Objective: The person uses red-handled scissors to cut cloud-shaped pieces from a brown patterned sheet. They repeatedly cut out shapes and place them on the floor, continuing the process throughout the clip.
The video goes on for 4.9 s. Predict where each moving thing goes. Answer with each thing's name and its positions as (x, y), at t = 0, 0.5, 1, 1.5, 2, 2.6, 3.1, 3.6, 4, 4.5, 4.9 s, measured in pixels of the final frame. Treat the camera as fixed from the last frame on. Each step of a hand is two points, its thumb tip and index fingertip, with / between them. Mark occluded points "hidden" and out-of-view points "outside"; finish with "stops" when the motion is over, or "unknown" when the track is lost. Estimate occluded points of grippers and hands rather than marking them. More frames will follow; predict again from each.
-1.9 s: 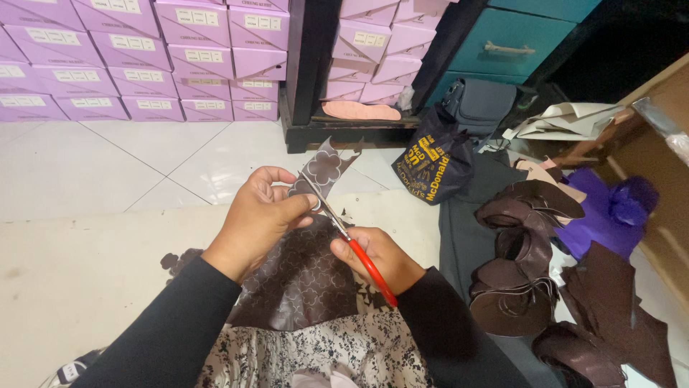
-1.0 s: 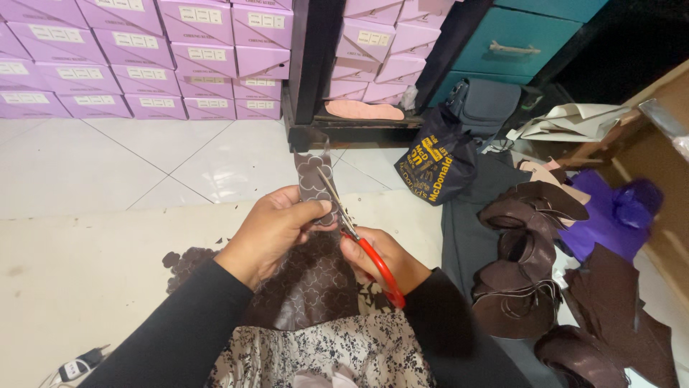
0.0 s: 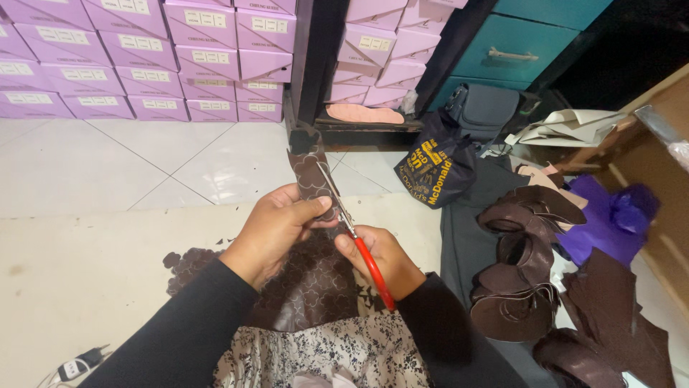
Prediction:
brown patterned leather piece: (312, 183) (316, 184) (317, 183) (325, 176) (333, 184) (332, 185) (334, 178) (335, 190) (329, 191) (323, 193) (319, 198)
right hand: (340, 238)/(347, 259) (341, 239)/(347, 262) (338, 245)/(348, 266) (338, 236)/(352, 259) (344, 236)/(348, 259) (344, 237)/(362, 263) (339, 231)/(349, 255) (337, 233)/(344, 258) (338, 235)/(354, 262) (339, 239)/(347, 258) (343, 240)/(338, 255)

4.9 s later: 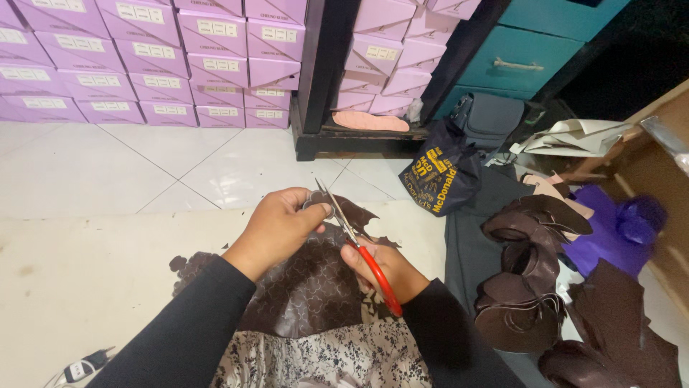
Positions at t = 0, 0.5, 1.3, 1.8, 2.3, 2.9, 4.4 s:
left hand: (327, 210)/(330, 217) (324, 211)/(322, 221) (324, 206)/(324, 213) (323, 208)/(323, 205) (330, 209)/(327, 210) stops
right hand: (348, 247)/(343, 261) (348, 252)/(351, 267) (347, 252)/(356, 270) (348, 248)/(347, 277) (351, 250)/(356, 270) stops

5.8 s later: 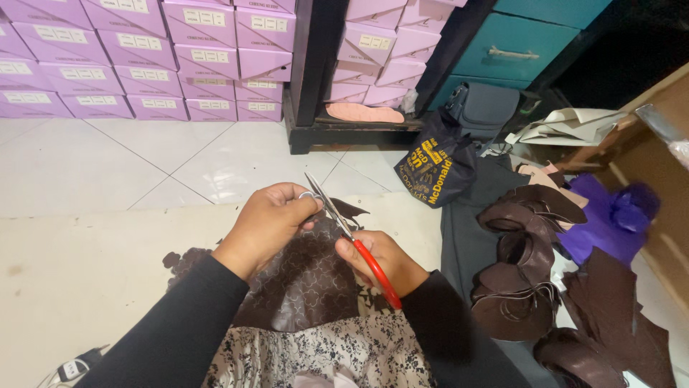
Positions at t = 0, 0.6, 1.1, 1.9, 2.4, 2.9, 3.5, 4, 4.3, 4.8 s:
red-handled scissors: (352, 238) (355, 233) (352, 239) (351, 240) (355, 239) (354, 239) (356, 236) (356, 232) (371, 217) (374, 218)
brown patterned leather piece: (310, 202) (304, 199) (312, 201) (314, 199) (315, 198) (317, 202) (324, 207) (316, 199) (322, 199) (293, 204)
left hand: (319, 202)/(319, 208) (318, 202)/(316, 199) (320, 205)/(322, 209) (324, 206)/(327, 211) (326, 205)/(328, 212) (319, 201)/(319, 201) (325, 203)/(328, 204) (320, 199)/(323, 195) (320, 209)/(315, 185) (285, 198)/(294, 195)
right hand: (341, 240)/(358, 266) (344, 236)/(358, 261) (342, 245)/(350, 264) (339, 250)/(341, 262) (346, 246)/(353, 264) (343, 247)/(348, 264) (345, 239)/(352, 262) (344, 234)/(356, 259) (364, 217)/(356, 240) (354, 230)/(360, 240)

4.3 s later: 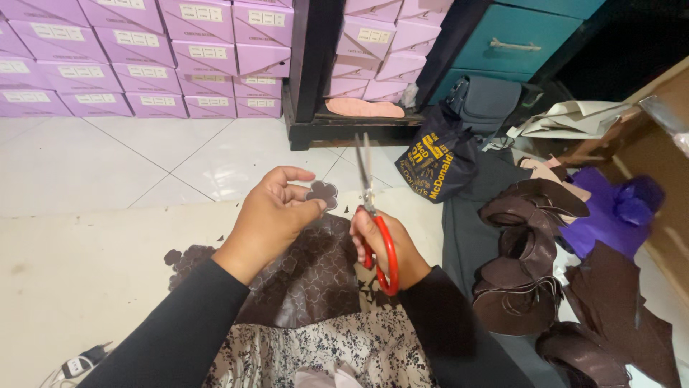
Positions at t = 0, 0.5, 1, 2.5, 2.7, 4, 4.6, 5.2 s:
red-handled scissors: (371, 212) (374, 214) (380, 210) (366, 202) (366, 190) (352, 224) (353, 223) (346, 224)
brown patterned leather piece: (322, 195) (293, 200) hidden hidden hidden hidden hidden hidden
brown patterned leather piece: hidden hidden hidden (291, 258) (306, 209) (317, 171) (322, 178) (318, 179)
left hand: (320, 205)/(315, 181) (285, 195)/(294, 192) (192, 222)/(167, 214) (300, 257)/(289, 257) (310, 209)/(301, 209) (316, 169)/(311, 166) (329, 187)/(325, 183) (323, 185)/(318, 184)
right hand: (365, 212)/(356, 236) (354, 226)/(361, 236) (360, 222)/(368, 233) (348, 223)/(369, 233) (346, 203)/(358, 217) (334, 246)/(337, 237) (337, 246)/(340, 240) (328, 242)/(335, 244)

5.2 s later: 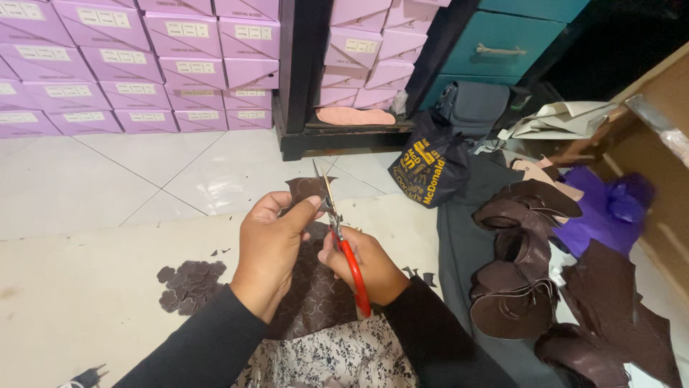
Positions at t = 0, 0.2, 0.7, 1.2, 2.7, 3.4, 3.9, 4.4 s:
red-handled scissors: (339, 236) (339, 236) (339, 236) (342, 242) (340, 243) (345, 244) stops
left hand: (314, 199)/(309, 198) (313, 198)/(308, 197) (310, 198)/(306, 197) (306, 203)/(301, 199) (306, 204)/(298, 187) (308, 204)/(299, 185) (305, 209)/(296, 185) (315, 212)/(313, 204)
right hand: (322, 255)/(328, 257) (322, 250)/(328, 255) (323, 248)/(330, 259) (329, 254)/(331, 265) (327, 247)/(332, 264) (334, 250)/(343, 269) (336, 254)/(346, 274) (341, 254)/(340, 267)

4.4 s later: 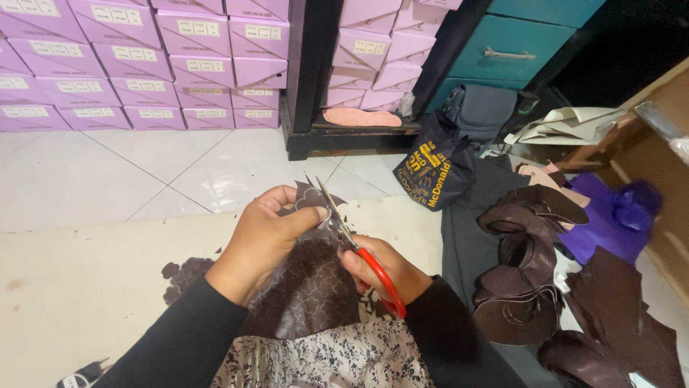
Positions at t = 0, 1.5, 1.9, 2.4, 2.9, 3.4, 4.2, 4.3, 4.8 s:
red-handled scissors: (353, 246) (349, 240) (353, 240) (355, 240) (350, 245) (349, 244) (366, 220) (373, 212) (358, 224)
brown patterned leather piece: (314, 203) (318, 207) (313, 206) (310, 205) (301, 206) (299, 204) (323, 216) (331, 226) (322, 207)
left hand: (321, 212)/(319, 203) (325, 205)/(328, 210) (321, 204)/(327, 203) (316, 204)/(324, 203) (308, 204)/(314, 205) (307, 206)/(312, 204) (320, 231)/(318, 209) (326, 240)/(326, 219) (321, 211)/(319, 219)
right hand: (345, 255)/(344, 267) (337, 245)/(335, 261) (342, 243)/(338, 260) (342, 242)/(345, 266) (337, 247)/(349, 271) (337, 246)/(352, 273) (352, 225)/(349, 244) (352, 223)/(350, 232) (339, 237)/(343, 247)

